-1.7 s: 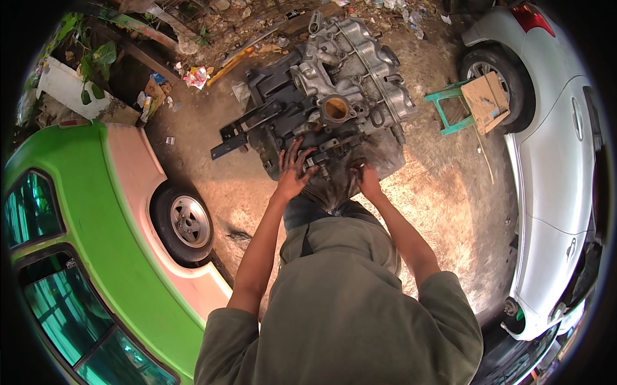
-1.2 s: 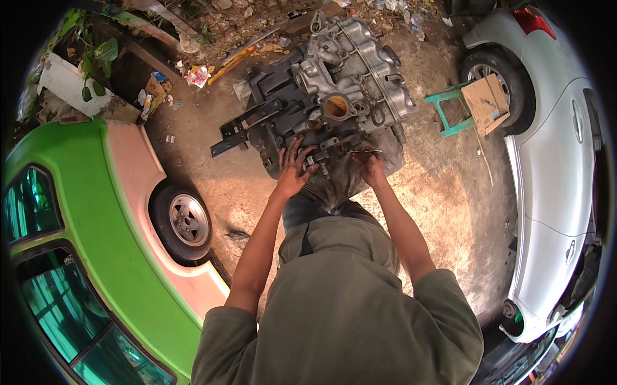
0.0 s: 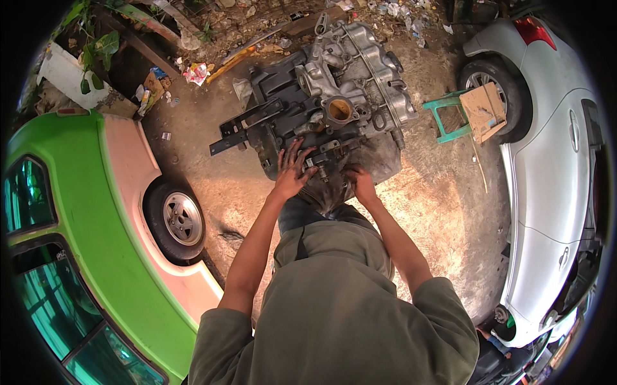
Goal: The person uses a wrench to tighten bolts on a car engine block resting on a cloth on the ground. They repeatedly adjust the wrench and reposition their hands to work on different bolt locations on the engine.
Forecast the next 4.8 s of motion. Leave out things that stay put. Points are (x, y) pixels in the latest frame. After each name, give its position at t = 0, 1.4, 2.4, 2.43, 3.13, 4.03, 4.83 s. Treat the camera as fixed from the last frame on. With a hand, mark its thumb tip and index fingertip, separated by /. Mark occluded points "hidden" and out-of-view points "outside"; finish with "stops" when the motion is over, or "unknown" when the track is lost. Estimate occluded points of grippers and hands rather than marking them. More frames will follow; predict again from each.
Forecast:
metal T-handle socket wrench: (349, 173) (361, 153) (354, 163) (350, 166) (367, 154) (356, 155) (346, 172)
right hand: (353, 179)/(345, 171) (366, 160)/(363, 148) (347, 167)/(349, 159) (345, 170)/(345, 163) (362, 155)/(363, 152) (360, 156)/(357, 152) (346, 177)/(341, 171)

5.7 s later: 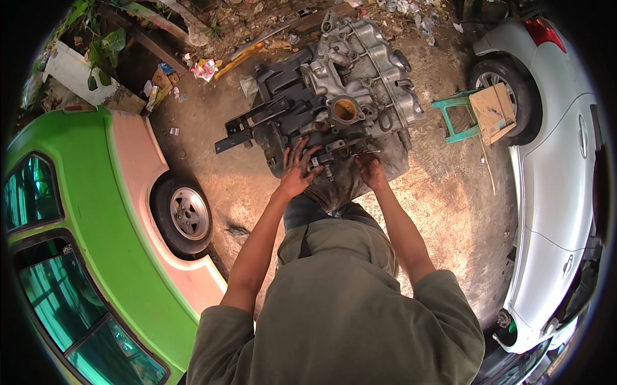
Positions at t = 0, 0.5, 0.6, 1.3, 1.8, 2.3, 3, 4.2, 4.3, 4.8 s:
metal T-handle socket wrench: (365, 153) (367, 151) (370, 150) (377, 157) (368, 152) (369, 150) (341, 168) (362, 154) (362, 154) (361, 162)
right hand: (369, 153)/(364, 149) (369, 157)/(366, 154) (364, 155)/(365, 153) (373, 157)/(371, 155) (372, 156)/(366, 152) (367, 156)/(366, 153) (352, 173)/(344, 163) (361, 155)/(357, 151) (363, 155)/(359, 151) (356, 166)/(355, 157)

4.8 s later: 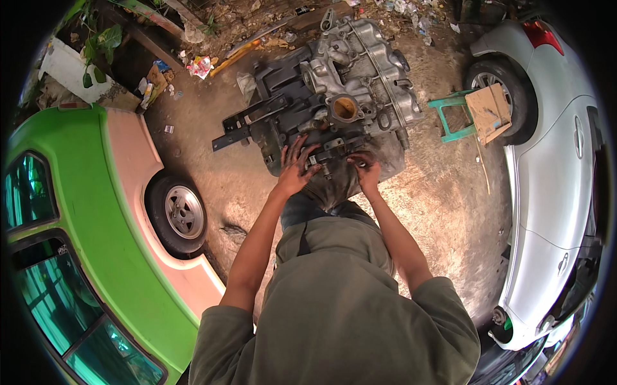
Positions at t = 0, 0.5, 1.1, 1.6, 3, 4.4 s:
metal T-handle socket wrench: (358, 161) (370, 155) (361, 154) (358, 153) (363, 152) (349, 172)
right hand: (353, 165)/(352, 156) (361, 158)/(364, 152) (364, 153)/(360, 149) (365, 154)/(360, 149) (365, 152)/(359, 148) (351, 173)/(346, 165)

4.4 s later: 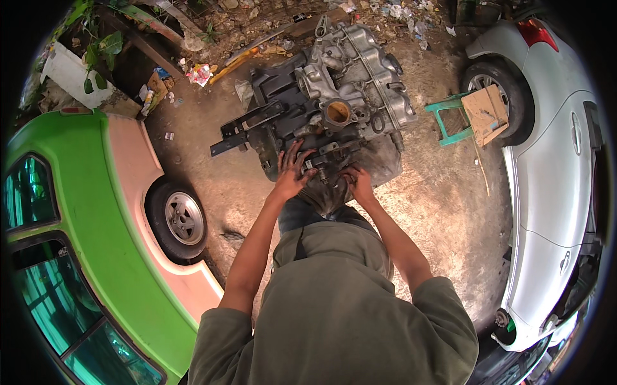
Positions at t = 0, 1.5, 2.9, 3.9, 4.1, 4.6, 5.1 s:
metal T-handle socket wrench: (346, 176) (335, 170) (362, 158) (363, 155) (362, 154) (359, 157) (341, 178)
right hand: (348, 177)/(343, 170) (342, 173)/(338, 163) (366, 160)/(369, 151) (364, 160)/(375, 146) (367, 159)/(376, 145) (356, 157)/(369, 147) (343, 185)/(338, 176)

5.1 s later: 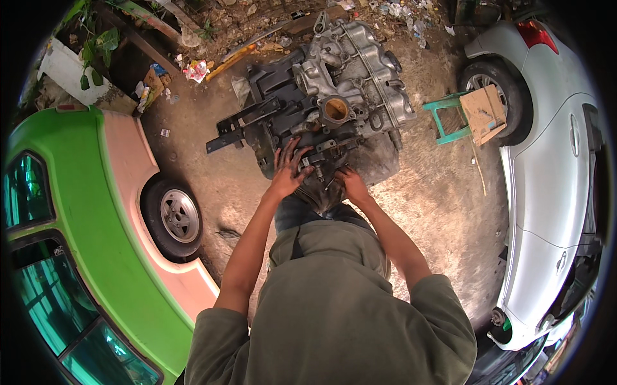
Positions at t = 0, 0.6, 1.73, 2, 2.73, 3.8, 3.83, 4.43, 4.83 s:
metal T-handle socket wrench: (337, 176) (359, 154) (337, 166) (343, 176) (359, 153) (351, 178) (356, 174) (361, 151) (360, 153)
right hand: (340, 183)/(335, 174) (361, 152)/(363, 150) (339, 168)/(339, 160) (344, 177)/(343, 172) (362, 155)/(357, 149) (350, 177)/(348, 170) (352, 173)/(351, 166) (367, 156)/(358, 148) (364, 157)/(357, 150)

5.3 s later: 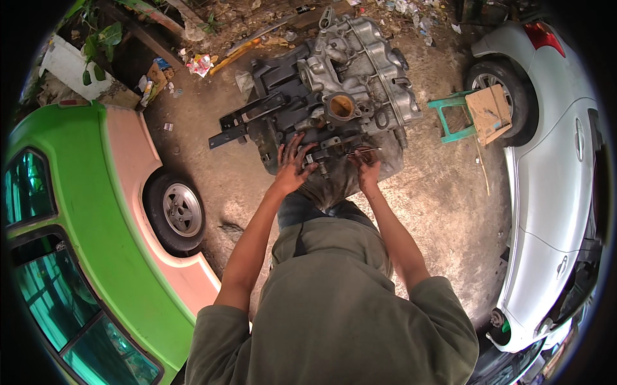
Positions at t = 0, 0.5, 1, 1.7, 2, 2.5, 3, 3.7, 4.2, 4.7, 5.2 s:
metal T-handle socket wrench: (365, 149) (354, 168) (365, 151) (359, 154) (362, 154) (335, 164) (366, 155) (365, 151) (362, 151) (342, 164) (368, 159)
right hand: (356, 158)/(356, 150) (354, 171)/(351, 164) (367, 156)/(375, 144) (366, 159)/(373, 146) (363, 157)/(374, 147) (342, 173)/(335, 160) (367, 155)/(372, 146) (372, 148)/(374, 141) (359, 152)/(361, 147) (343, 169)/(343, 164) (372, 157)/(371, 153)

